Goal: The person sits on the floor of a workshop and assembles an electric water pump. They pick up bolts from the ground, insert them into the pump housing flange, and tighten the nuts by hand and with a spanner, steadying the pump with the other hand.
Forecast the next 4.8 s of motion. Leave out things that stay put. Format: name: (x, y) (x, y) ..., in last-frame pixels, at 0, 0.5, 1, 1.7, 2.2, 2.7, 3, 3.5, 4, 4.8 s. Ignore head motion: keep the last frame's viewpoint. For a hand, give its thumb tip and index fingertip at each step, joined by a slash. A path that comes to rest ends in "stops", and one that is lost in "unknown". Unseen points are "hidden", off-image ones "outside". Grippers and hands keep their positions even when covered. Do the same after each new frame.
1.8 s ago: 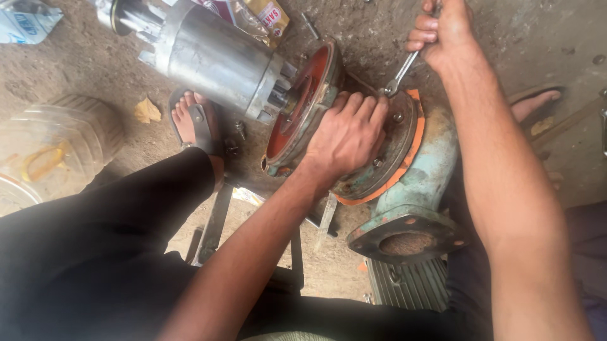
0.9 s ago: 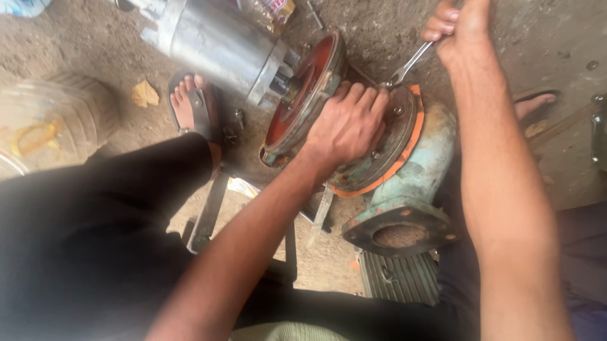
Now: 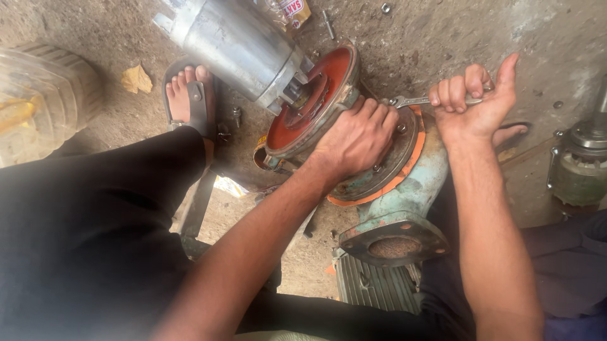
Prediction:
steel spanner: (434, 99) (444, 72) (429, 85) (423, 89) (423, 82) (424, 74) (418, 74) (430, 89) (450, 79) (420, 96)
right hand: (527, 54)/(478, 98) outside/(484, 3) (479, 7)/(461, 38) (454, 15)/(445, 41) unknown

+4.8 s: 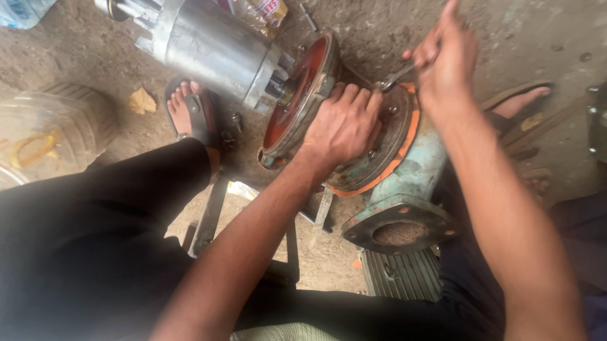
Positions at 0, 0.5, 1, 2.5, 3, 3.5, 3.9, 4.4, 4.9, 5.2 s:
steel spanner: (410, 68) (437, 48) (408, 50) (400, 55) (400, 53) (401, 52) (415, 63) (443, 41) (420, 45) (424, 50)
left hand: (388, 114)/(386, 80) (388, 115)/(384, 83) (384, 119)/(380, 89) (384, 118)/(381, 86) (382, 122)/(379, 92) (382, 122)/(378, 93) (388, 117)/(384, 87) stops
right hand: outside/(435, 26) outside outside outside unknown

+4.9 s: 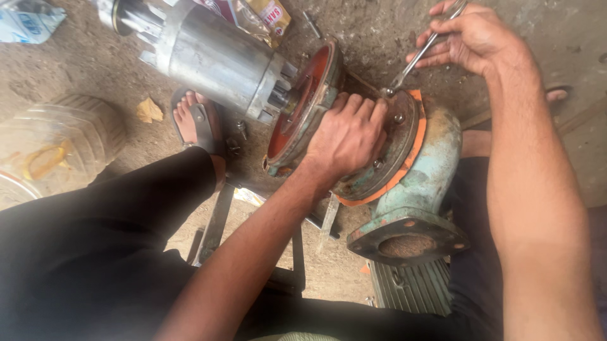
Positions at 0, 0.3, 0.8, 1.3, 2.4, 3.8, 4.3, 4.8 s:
steel spanner: (427, 46) (431, 51) (427, 80) (430, 51) (434, 69) (412, 110) (444, 55) (414, 104)
right hand: (421, 10)/outside (426, 18)/(428, 8) (425, 78)/(444, 74) (433, 14)/outside (429, 50)/(446, 37) (400, 109)/(407, 104) (447, 31)/(459, 11) (405, 99)/(419, 89)

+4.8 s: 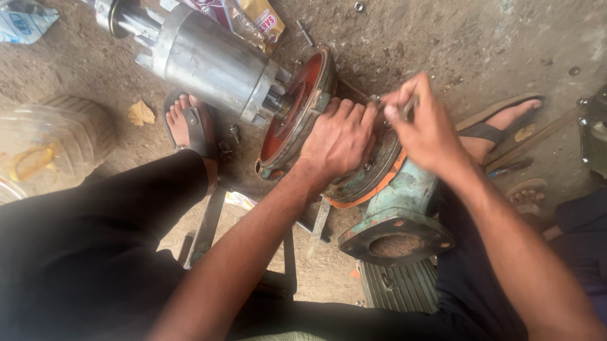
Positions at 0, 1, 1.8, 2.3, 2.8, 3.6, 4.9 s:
steel spanner: (399, 107) (413, 77) (411, 64) (439, 53) (406, 70) (389, 77) (413, 66)
small steel nut: (375, 99) (387, 99) (380, 99) (383, 97) (392, 101) (376, 113) (385, 99)
left hand: (379, 127)/(375, 95) (380, 127)/(382, 92) (375, 129)/(376, 95) (376, 129)/(375, 95) (355, 133)/(359, 106) (364, 129)/(367, 101) (379, 127)/(380, 94)
right hand: (391, 102)/(403, 93) (393, 63)/(408, 56) (414, 18)/(415, 20) (457, 10)/(446, 17) (407, 30)/(406, 39) (390, 34)/(389, 38) (415, 14)/(413, 32)

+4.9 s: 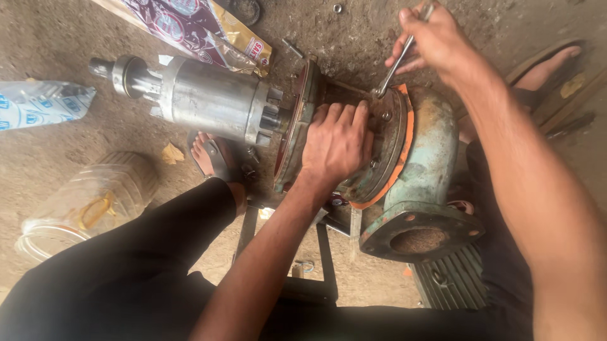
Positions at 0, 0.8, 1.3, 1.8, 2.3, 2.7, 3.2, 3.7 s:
steel spanner: (404, 50) (403, 50) (413, 45) (407, 73) (408, 44) (401, 43) (401, 45) (408, 80)
left hand: (376, 122)/(370, 89) (378, 123)/(371, 90) (377, 121)/(371, 88) (379, 120)/(373, 86) (375, 124)/(368, 95) (376, 124)/(368, 95) (377, 123)/(373, 94) (381, 114)/(369, 102)
right hand: outside/(396, 16) (386, 2)/(392, 11) outside (404, 64)/(410, 63) outside/(395, 13) (378, 3)/(380, 22) outside outside/(423, 37)

